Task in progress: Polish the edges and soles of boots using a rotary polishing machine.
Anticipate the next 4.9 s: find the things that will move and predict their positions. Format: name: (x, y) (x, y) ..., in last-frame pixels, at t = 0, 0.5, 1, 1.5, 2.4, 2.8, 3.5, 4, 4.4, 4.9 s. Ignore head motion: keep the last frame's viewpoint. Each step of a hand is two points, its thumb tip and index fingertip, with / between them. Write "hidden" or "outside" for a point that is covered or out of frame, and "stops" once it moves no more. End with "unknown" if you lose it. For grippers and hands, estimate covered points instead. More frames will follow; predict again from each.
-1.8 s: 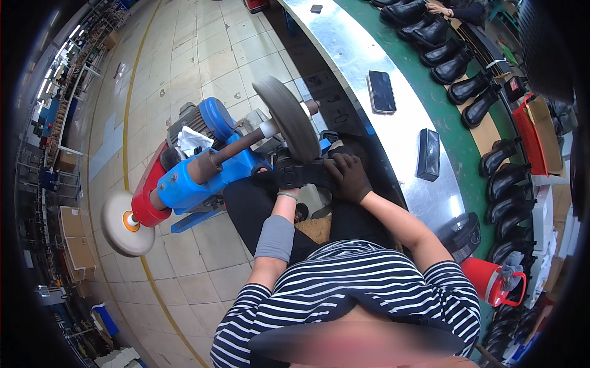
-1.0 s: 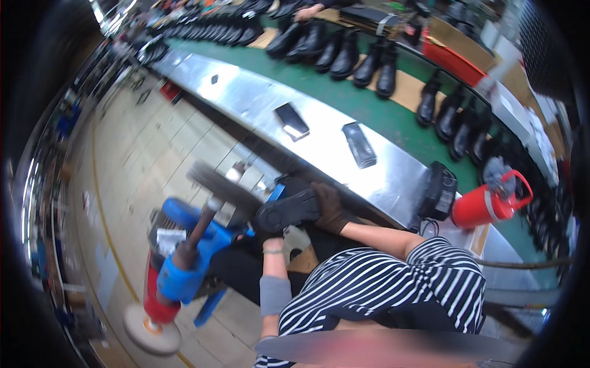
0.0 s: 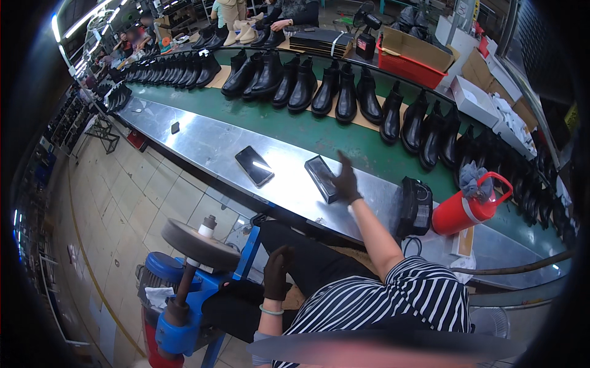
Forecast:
black polishing wax block: (322, 178) (324, 146) (258, 243) (254, 261) (253, 259) (251, 259) (250, 259) (253, 257) (302, 187) (327, 184)
left hand: (285, 252)/(292, 243) (266, 255)/(271, 249) (268, 253)/(261, 243) (259, 261)/(253, 257) (264, 259)/(253, 252) (262, 258)/(253, 252) (262, 259)/(252, 251) (264, 260)/(257, 252) (274, 255)/(275, 246) (270, 257)/(272, 252)
right hand: (337, 168)/(351, 148) (326, 162)/(333, 144) (263, 258)/(263, 237) (254, 269)/(254, 253) (253, 269)/(255, 250) (253, 269)/(254, 250) (253, 268)/(255, 249) (254, 268)/(257, 248) (295, 200)/(308, 182) (353, 121)/(348, 127)

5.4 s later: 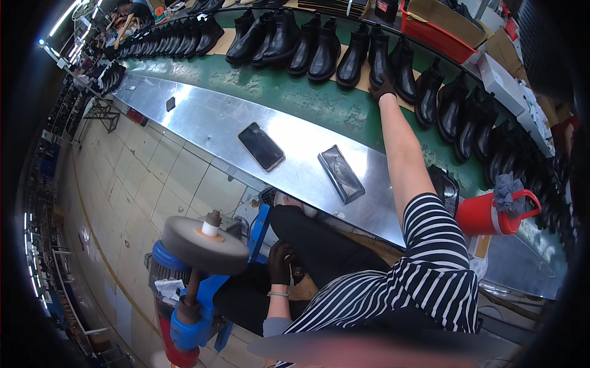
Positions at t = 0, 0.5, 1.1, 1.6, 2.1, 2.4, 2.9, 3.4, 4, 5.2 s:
black ankle boot: (380, 61) (363, 98) (275, 267) (272, 276) (267, 267) (275, 275) (266, 270) (279, 273) (261, 261) (265, 285)
left hand: (283, 248)/(284, 240) (272, 256)/(274, 250) (254, 260)/(253, 247) (244, 275)/(244, 263) (249, 262)/(251, 250) (248, 272)/(252, 258) (237, 263)/(241, 251) (248, 264)/(254, 255) (222, 269)/(228, 252) (242, 266)/(245, 256)
right hand: (372, 74)/(376, 73) (384, 118)/(392, 121) (252, 240)/(250, 232) (228, 241)/(231, 250) (236, 225)/(229, 237) (240, 243)/(237, 256) (233, 230)/(227, 247) (299, 274)/(265, 254) (271, 256)/(261, 261) (304, 301)/(259, 286)

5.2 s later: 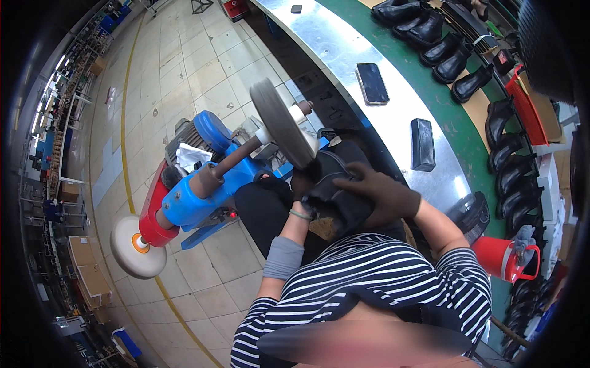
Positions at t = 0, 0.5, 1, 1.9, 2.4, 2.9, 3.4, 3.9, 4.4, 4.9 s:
black ankle boot: (334, 189) (341, 180) (322, 174) (317, 189) (325, 192) (350, 180) (327, 175) (338, 166) (328, 164) (342, 159)
left hand: (306, 165)/(313, 160) (291, 187)/(317, 174) (292, 171)/(304, 163) (293, 176)/(300, 170) (304, 184)/(318, 180) (333, 166)/(343, 162) (319, 167)/(325, 156) (310, 161)/(319, 154) (301, 160)/(310, 150) (322, 158)/(321, 147)
right hand: (363, 225)/(339, 182) (369, 167)/(360, 170) (335, 151)/(330, 158) (322, 130)/(310, 140) (326, 129)/(311, 139) (353, 148)/(351, 132) (329, 203)/(321, 169) (360, 177)/(356, 155) (347, 174)/(341, 154) (360, 173)/(356, 155)

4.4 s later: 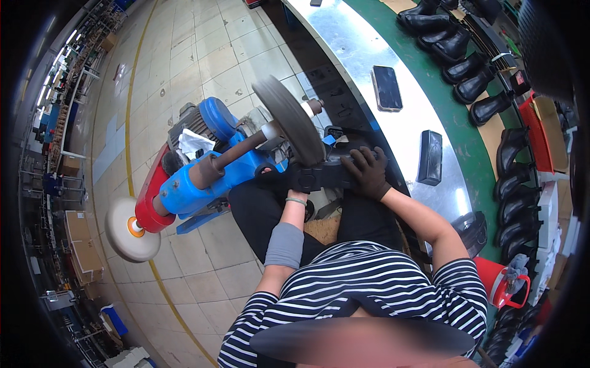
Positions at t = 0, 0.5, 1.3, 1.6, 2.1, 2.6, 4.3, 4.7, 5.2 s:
black ankle boot: (327, 171) (343, 165) (331, 176) (330, 180) (309, 189) (489, 112) (494, 151) stops
black ankle boot: (490, 108) (490, 108) (490, 108) (490, 108) (490, 108) hidden (422, 115) (318, 193) (328, 196)
left hand: (300, 162)/(309, 152) (321, 159)/(321, 148) (292, 163)/(307, 154) (303, 168)/(315, 160) (279, 188)/(286, 170) (366, 197)/(383, 162) (310, 163)/(324, 161) (294, 171)/(295, 164) (303, 170)/(320, 166)
right hand: (347, 181)/(342, 160) (360, 181)/(358, 163) (357, 185)/(353, 169) (359, 190)/(364, 167) (343, 187)/(334, 157) (488, 149)/(478, 127) (472, 123)/(466, 109) (316, 143)/(305, 149) (332, 135)/(312, 149)

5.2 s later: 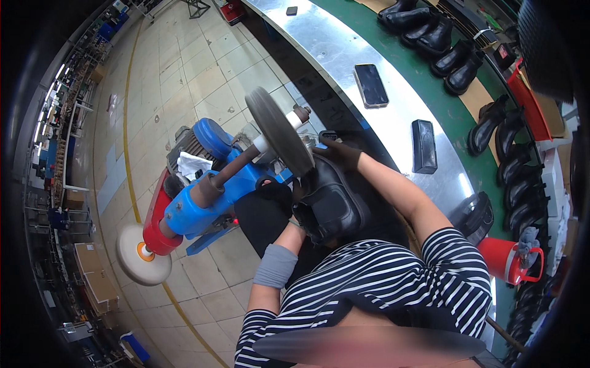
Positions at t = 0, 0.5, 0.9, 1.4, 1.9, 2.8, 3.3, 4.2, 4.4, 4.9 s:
black ankle boot: (327, 198) (318, 192) (324, 198) (310, 198) (324, 208) (342, 180) (338, 198) (357, 185) (346, 193) (319, 173)
left hand: (299, 176)/(315, 169) (300, 166)/(301, 165) (305, 174)/(311, 171) (290, 172)/(299, 168) (297, 174)/(308, 172) (283, 162)/(301, 152) (288, 170)/(307, 163) (304, 179)/(312, 169) (299, 196)/(317, 186) (305, 179)/(311, 171)
right hand: (321, 138)/(304, 154) (319, 125)/(302, 139) (327, 128)/(305, 145) (296, 130)/(282, 141) (339, 211)/(327, 173) (355, 195)/(340, 193) (365, 232)/(342, 189) (389, 214)/(379, 180) (385, 183)/(373, 167) (334, 161)/(323, 153)

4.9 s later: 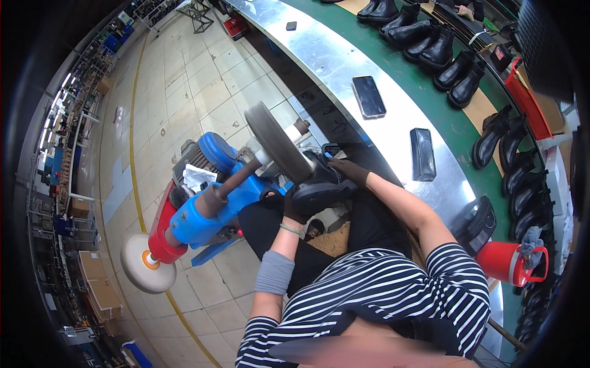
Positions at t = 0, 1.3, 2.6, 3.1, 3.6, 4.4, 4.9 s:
black ankle boot: (323, 184) (322, 206) (329, 177) (328, 189) (301, 195) (342, 193) (470, 99)
left hand: (308, 190)/(314, 182) (296, 199)/(303, 193) (310, 176)/(318, 168) (300, 180)/(305, 171) (294, 181)/(288, 174) (306, 181)/(318, 177) (364, 193)/(376, 162)
right hand: (337, 172)/(326, 165) (315, 148)/(306, 159) (326, 193)/(319, 159) (353, 194)/(345, 176) (334, 191)/(324, 174) (365, 204)/(384, 179) (452, 152)/(444, 125)

